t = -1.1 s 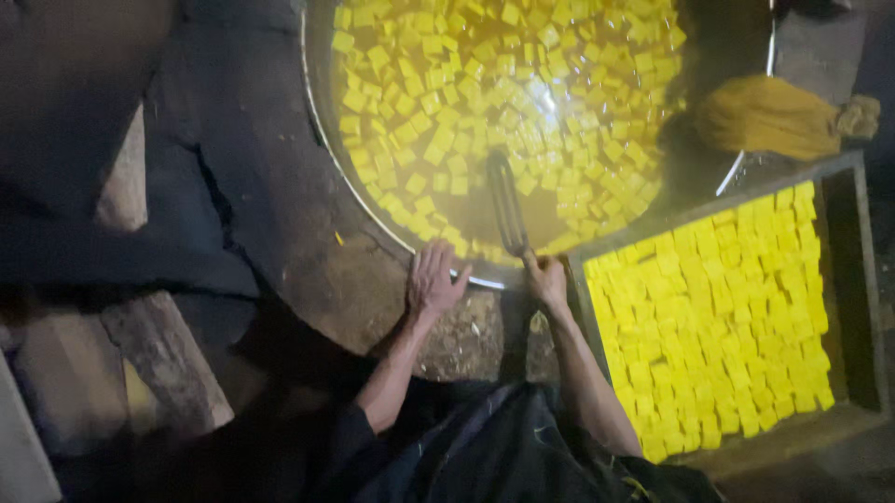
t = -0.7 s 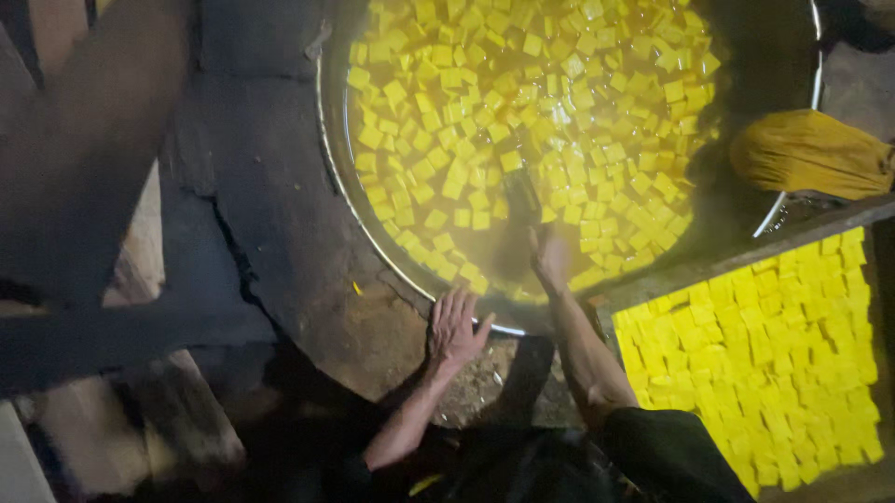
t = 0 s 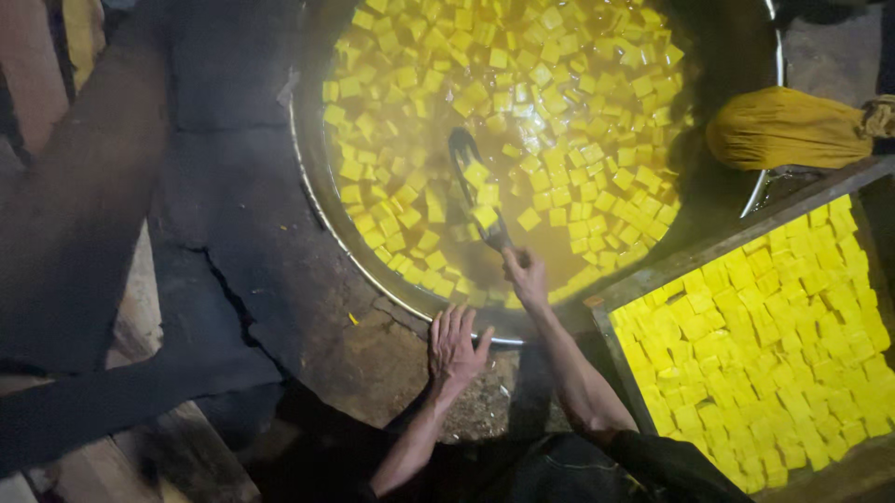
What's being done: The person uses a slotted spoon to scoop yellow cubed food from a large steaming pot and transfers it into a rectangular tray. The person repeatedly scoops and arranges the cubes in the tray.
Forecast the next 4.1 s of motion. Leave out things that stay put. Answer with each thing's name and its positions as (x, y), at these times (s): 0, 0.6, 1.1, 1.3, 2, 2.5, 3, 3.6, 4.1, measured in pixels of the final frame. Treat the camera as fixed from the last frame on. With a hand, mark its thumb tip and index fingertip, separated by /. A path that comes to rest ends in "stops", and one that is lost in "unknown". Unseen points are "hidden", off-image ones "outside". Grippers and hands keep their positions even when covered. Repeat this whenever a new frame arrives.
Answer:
dark slotted spoon: (478, 193) (493, 174) (536, 152) (535, 161) (564, 192) outside outside outside outside
small bunch of yellow tofu cubes: (482, 193) (501, 160) (537, 144) (534, 151) (565, 183) outside outside outside outside
left hand: (490, 330)/(470, 308) (485, 329)/(467, 312) (482, 337)/(467, 315) (486, 336)/(472, 312) (481, 327)/(468, 313) (513, 321)/(504, 307) (807, 374)/(820, 359) outside outside
right hand: (502, 242)/(504, 246) (498, 191)/(505, 196) (532, 209)/(540, 212) (533, 215)/(543, 208) (595, 268)/(599, 265) outside outside outside outside

